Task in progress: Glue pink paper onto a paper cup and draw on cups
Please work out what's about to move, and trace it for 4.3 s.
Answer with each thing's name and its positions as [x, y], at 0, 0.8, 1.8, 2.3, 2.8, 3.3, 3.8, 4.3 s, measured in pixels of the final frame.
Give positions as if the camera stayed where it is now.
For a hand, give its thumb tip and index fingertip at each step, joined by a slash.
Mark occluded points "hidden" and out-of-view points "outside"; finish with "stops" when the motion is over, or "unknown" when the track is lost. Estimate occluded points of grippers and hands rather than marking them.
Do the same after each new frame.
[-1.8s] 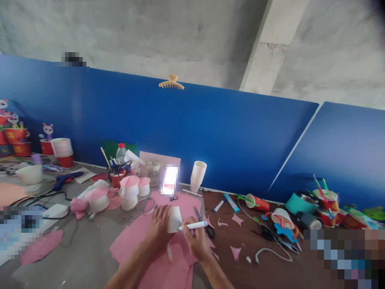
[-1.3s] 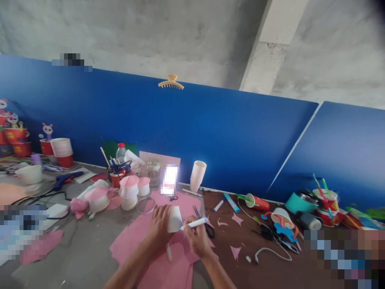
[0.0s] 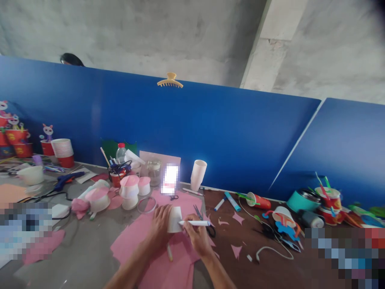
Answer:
white paper cup: [174, 219] [174, 219] [183, 212] [178, 217] [176, 219] stops
white marker pen: [195, 223] [204, 222] [195, 225] [191, 229] [200, 223] [195, 230] stops
left hand: [173, 222]/[175, 210] [169, 223]/[172, 208] [174, 222]/[176, 202] [177, 228]/[173, 205] [173, 226]/[173, 207] [173, 225]/[174, 207] stops
right hand: [183, 220]/[183, 225] [195, 212]/[190, 210] [187, 219]/[190, 208] [182, 224]/[184, 212] [201, 214]/[189, 214] [184, 222]/[185, 229] [182, 225]/[184, 233] [182, 226]/[183, 234]

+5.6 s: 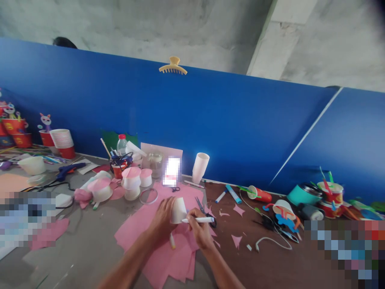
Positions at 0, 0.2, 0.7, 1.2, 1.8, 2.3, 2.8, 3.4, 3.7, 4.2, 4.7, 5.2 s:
right hand: [187, 213]/[189, 222] [189, 211]/[190, 220] [188, 211]/[190, 221] [189, 212]/[191, 221] [189, 210]/[192, 219] [190, 210]/[193, 220] [190, 209]/[193, 220] [193, 207]/[194, 216] [192, 209]/[194, 219] stops

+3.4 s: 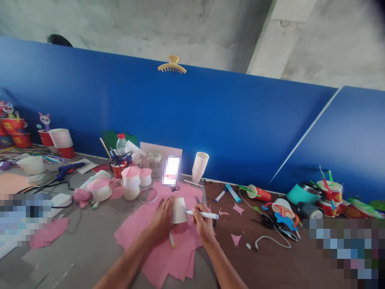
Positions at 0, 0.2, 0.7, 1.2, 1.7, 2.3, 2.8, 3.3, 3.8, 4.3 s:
left hand: [172, 219]/[176, 199] [174, 218]/[178, 199] [173, 218]/[176, 199] [173, 219]/[176, 199] [173, 218]/[177, 198] [174, 217]/[175, 197] [179, 222]/[175, 195] [173, 218]/[177, 200] [176, 215]/[179, 201] [176, 216]/[180, 201]
right hand: [192, 206]/[194, 216] [191, 208]/[194, 218] [190, 208]/[194, 219] [191, 208]/[194, 219] [190, 209]/[194, 219] [192, 205]/[190, 200] [188, 208]/[187, 202] [195, 204]/[193, 199] [192, 207]/[185, 215] unknown

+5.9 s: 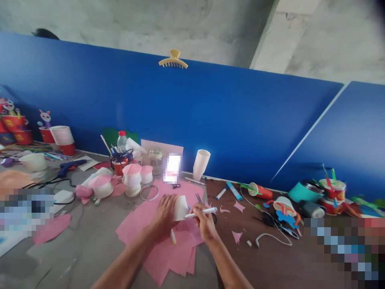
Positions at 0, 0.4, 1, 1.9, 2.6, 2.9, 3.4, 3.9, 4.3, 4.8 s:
right hand: [193, 206]/[192, 215] [195, 205]/[193, 214] [196, 200]/[192, 197] [198, 202]/[192, 199] [192, 205]/[188, 218] [190, 205]/[188, 218] [191, 206]/[188, 217] [194, 203]/[191, 215] stops

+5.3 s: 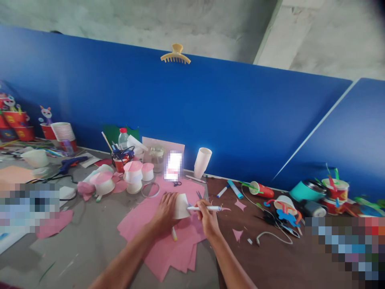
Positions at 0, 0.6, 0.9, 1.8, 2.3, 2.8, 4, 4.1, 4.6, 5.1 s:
white marker pen: [204, 209] [201, 211] [204, 209] [198, 206] [196, 206] [203, 203] [197, 209] stops
right hand: [197, 198]/[194, 211] [194, 202]/[194, 213] [197, 198]/[196, 210] [190, 202]/[190, 195] [188, 206]/[191, 195] [200, 199]/[195, 205] [190, 204]/[191, 213] stops

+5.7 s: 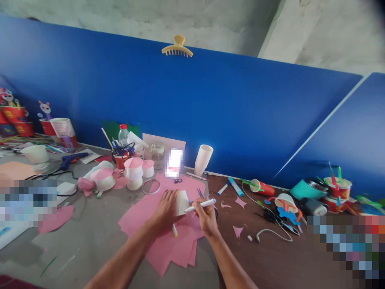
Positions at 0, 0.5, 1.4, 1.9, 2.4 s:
white marker pen: [200, 206] [199, 205] [202, 203] [203, 202] [207, 201]
right hand: [193, 199]/[194, 210] [192, 201]/[194, 209] [195, 197]/[196, 205] [196, 197]/[197, 205] [203, 194]/[200, 200]

